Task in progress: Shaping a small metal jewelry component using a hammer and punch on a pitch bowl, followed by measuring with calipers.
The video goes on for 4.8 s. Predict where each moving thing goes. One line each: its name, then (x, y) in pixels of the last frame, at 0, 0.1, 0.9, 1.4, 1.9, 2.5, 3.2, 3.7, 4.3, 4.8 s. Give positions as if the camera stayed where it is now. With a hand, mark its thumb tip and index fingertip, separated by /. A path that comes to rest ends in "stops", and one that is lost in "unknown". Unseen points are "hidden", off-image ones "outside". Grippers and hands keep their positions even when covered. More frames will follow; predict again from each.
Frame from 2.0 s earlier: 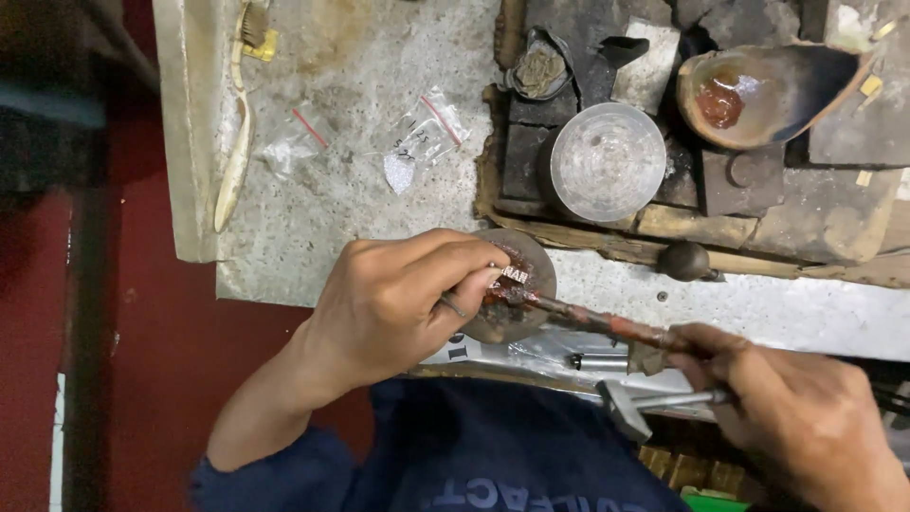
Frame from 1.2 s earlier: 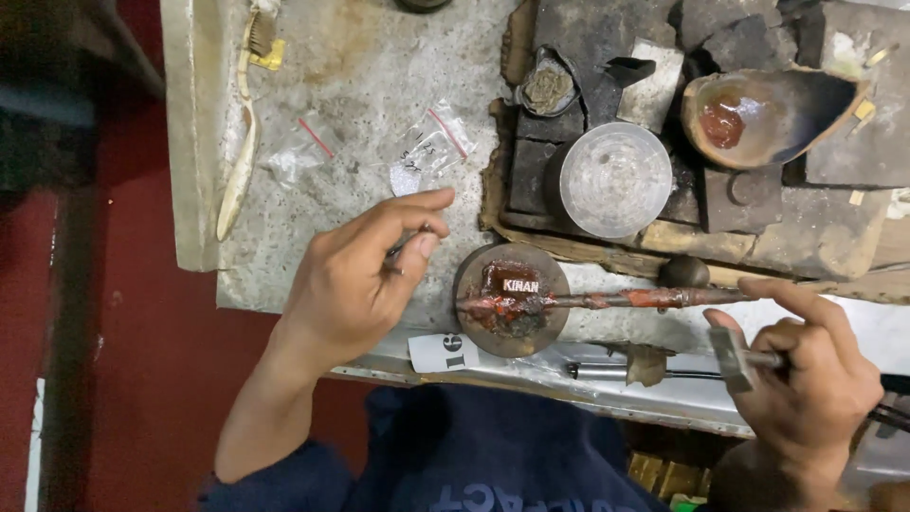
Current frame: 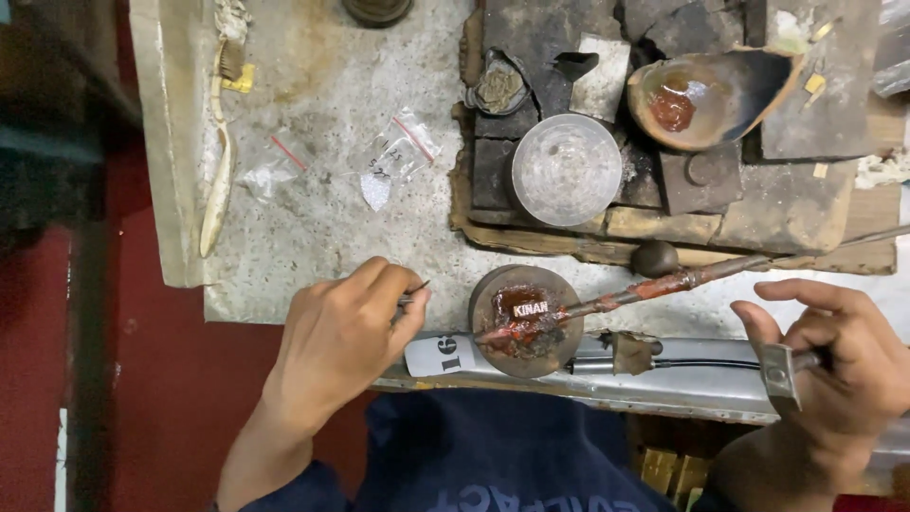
small metal hammer with black grip: (791, 370) (793, 375) (577, 448) (560, 449) (732, 412) (700, 391) (549, 467) (596, 426) (781, 382) (737, 366)
short dark steel punch: (417, 290) (403, 279) (339, 219) (360, 263) (380, 305) (388, 298) hidden hidden (505, 270) (493, 268)
left hand: (418, 288)/(400, 296) (411, 279)/(394, 285) (480, 449)/(472, 457) (504, 433)/(516, 401) (381, 302)/(399, 290) (378, 289)/(397, 286) (470, 468)/(497, 473) (519, 424)/(536, 406) (502, 274)/(513, 267) (492, 279)/(506, 269)
right hand: (738, 304)/(792, 354) (741, 307)/(793, 354) (504, 448)/(502, 414) (508, 428)/(517, 419) (628, 392)/(625, 372) (640, 378)/(638, 363) (512, 446)/(506, 432) (538, 423)/(542, 408) (729, 363)/(727, 350) (709, 353)/(714, 343)

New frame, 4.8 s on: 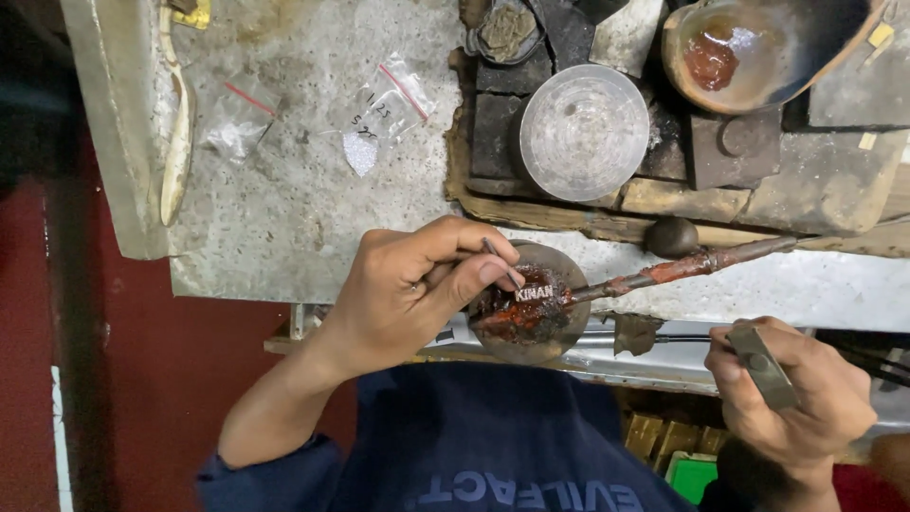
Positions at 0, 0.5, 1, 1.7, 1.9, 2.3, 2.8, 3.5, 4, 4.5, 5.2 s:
small metal hammer with black grip: (754, 360) (733, 355) (642, 286) (572, 298) (581, 316) (614, 333) (640, 352) (695, 318) (610, 354) (619, 355) (798, 294)
short dark steel punch: (500, 263) (496, 268) (494, 277) hidden hidden hidden (543, 298) (520, 293) hidden hidden (496, 289)
thin silver steel punch: hidden hidden (419, 315) (437, 350) (444, 357) (466, 379) (459, 364) (447, 353) (470, 382) (476, 386) (434, 343)
left hand: (496, 269)/(512, 255) (493, 272)/(510, 256) (501, 278)/(510, 261) (516, 296)/(493, 297) (514, 309)/(507, 287) (522, 300)/(523, 297) (534, 303)/(530, 288) (530, 300)/(525, 283) (537, 309)/(527, 295) (534, 309)/(526, 297) (503, 306)/(510, 281)
right hand: (724, 345)/(729, 334) (710, 342)/(729, 331) (737, 335)/(730, 272) (704, 375)/(679, 263) (697, 365)/(692, 288) (716, 389)/(718, 312) (731, 404)/(740, 319) (755, 380)/(760, 346) (725, 421)/(737, 336) (713, 403)/(722, 328) (806, 335)/(773, 331)

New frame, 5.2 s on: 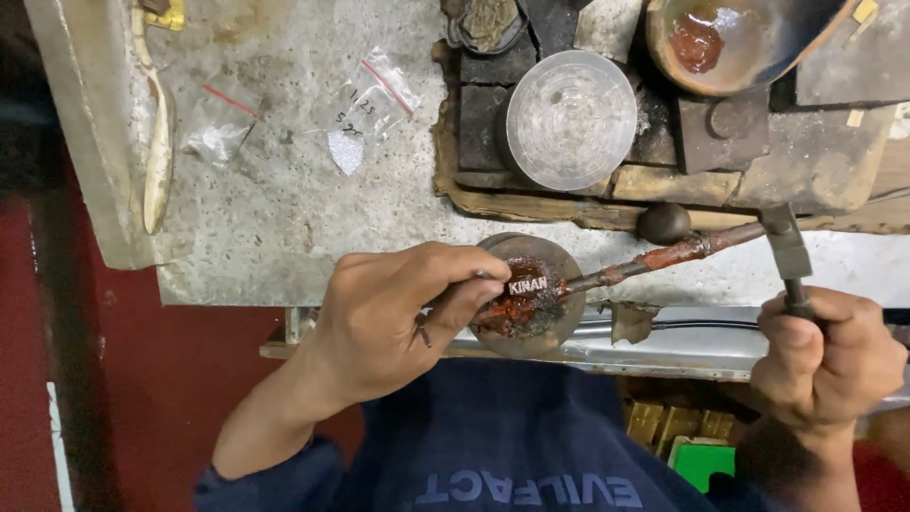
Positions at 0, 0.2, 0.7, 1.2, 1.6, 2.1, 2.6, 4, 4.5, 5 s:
small metal hammer with black grip: (789, 270) (783, 275) (777, 277) (769, 278) (763, 282) (674, 316) (660, 346) (619, 320) (762, 295) (817, 265)
short dark steel punch: (481, 274) (512, 267) (511, 263) (515, 267) (515, 267) hidden hidden hidden (505, 257) (502, 250)
thin silver steel punch: (424, 334) (454, 328) (457, 323) (460, 327) (464, 331) (487, 354) (497, 359) (498, 367) (456, 320) (448, 310)
left hand: (492, 294)/(498, 268) (518, 283)/(523, 265) (513, 273)/(519, 269) (518, 276)/(519, 266) (520, 277)/(517, 267) (524, 281)/(529, 272) (511, 274)/(539, 260) (517, 281)/(523, 280) (509, 270)/(517, 264) (503, 268)/(511, 260)
right hand: (798, 311)/(767, 309) (800, 319)/(773, 306) (794, 319)/(774, 308) (791, 321)/(769, 308) (782, 324)/(761, 309) (733, 365)/(731, 314) (721, 379)/(723, 301) (711, 377)/(716, 299) (821, 350)/(812, 305) (847, 327)/(837, 300)

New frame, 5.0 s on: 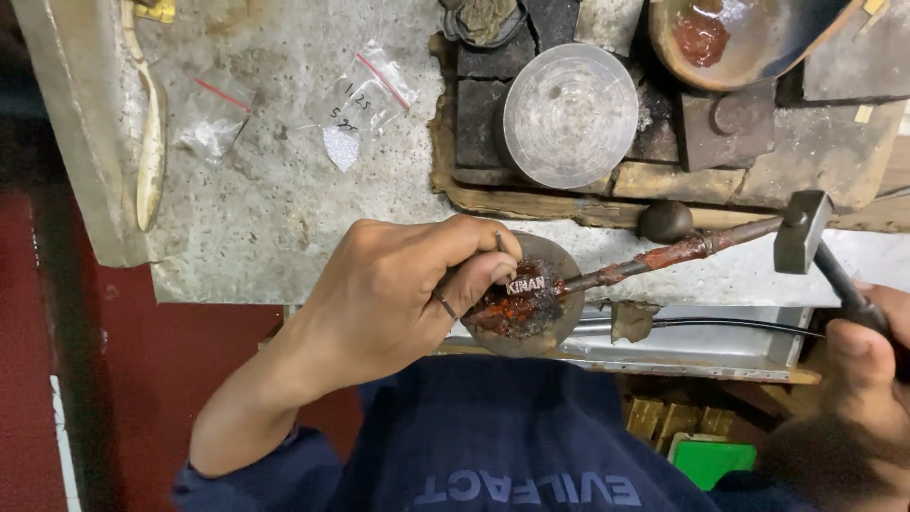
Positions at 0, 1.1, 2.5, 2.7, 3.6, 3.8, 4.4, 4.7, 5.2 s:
small metal hammer with black grip: (825, 262) (779, 280) outside outside (892, 373) (634, 442) (653, 453) (668, 431) (764, 420)
short dark steel punch: (502, 246) hidden (462, 304) (470, 303) hidden hidden hidden hidden (497, 279)
thin silver steel punch: (446, 307) (484, 344) (416, 360) (423, 358) (420, 407) (467, 439) (517, 428) (514, 431) hidden
left hand: (504, 264)/(511, 256) (506, 267)/(523, 270) (481, 307)/(486, 284) (489, 307)/(493, 289) (401, 407)/(424, 409) (470, 495)/(487, 475) (430, 427)/(433, 430) (530, 425)/(543, 399) (506, 297)/(519, 270)
right hand: (855, 325)/(844, 298) (821, 334)/(817, 299) outside/(886, 291) outside/(888, 283) (821, 364)/(837, 349) (597, 439)/(587, 422) (544, 418)/(516, 408) (559, 406)/(531, 399) (655, 360)/(643, 346)

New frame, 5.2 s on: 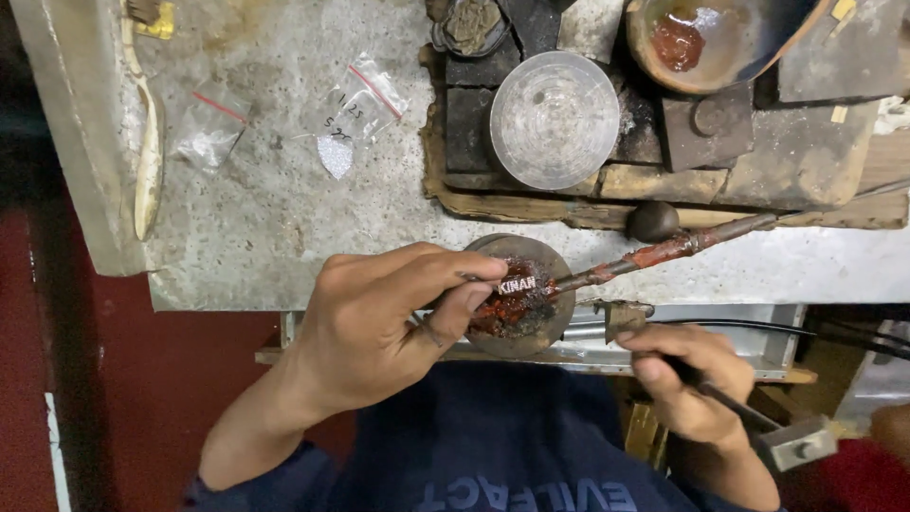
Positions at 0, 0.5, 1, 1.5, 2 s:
small metal hammer with black grip: (746, 415) (789, 411) (785, 410) (766, 405) (672, 249)
short dark steel punch: (473, 277) (503, 261) (511, 268) (526, 276) (530, 251)
thin silver steel punch: hidden hidden hidden (475, 334) (485, 313)
left hand: (482, 294)/(495, 267) (501, 276)/(510, 264) (507, 283)/(514, 265) (505, 281)/(515, 274) (513, 263)/(473, 303)
right hand: (639, 359)/(628, 345) (688, 342)/(685, 324) (680, 342)/(678, 327) (680, 347)/(680, 329) (734, 311)/(730, 236)

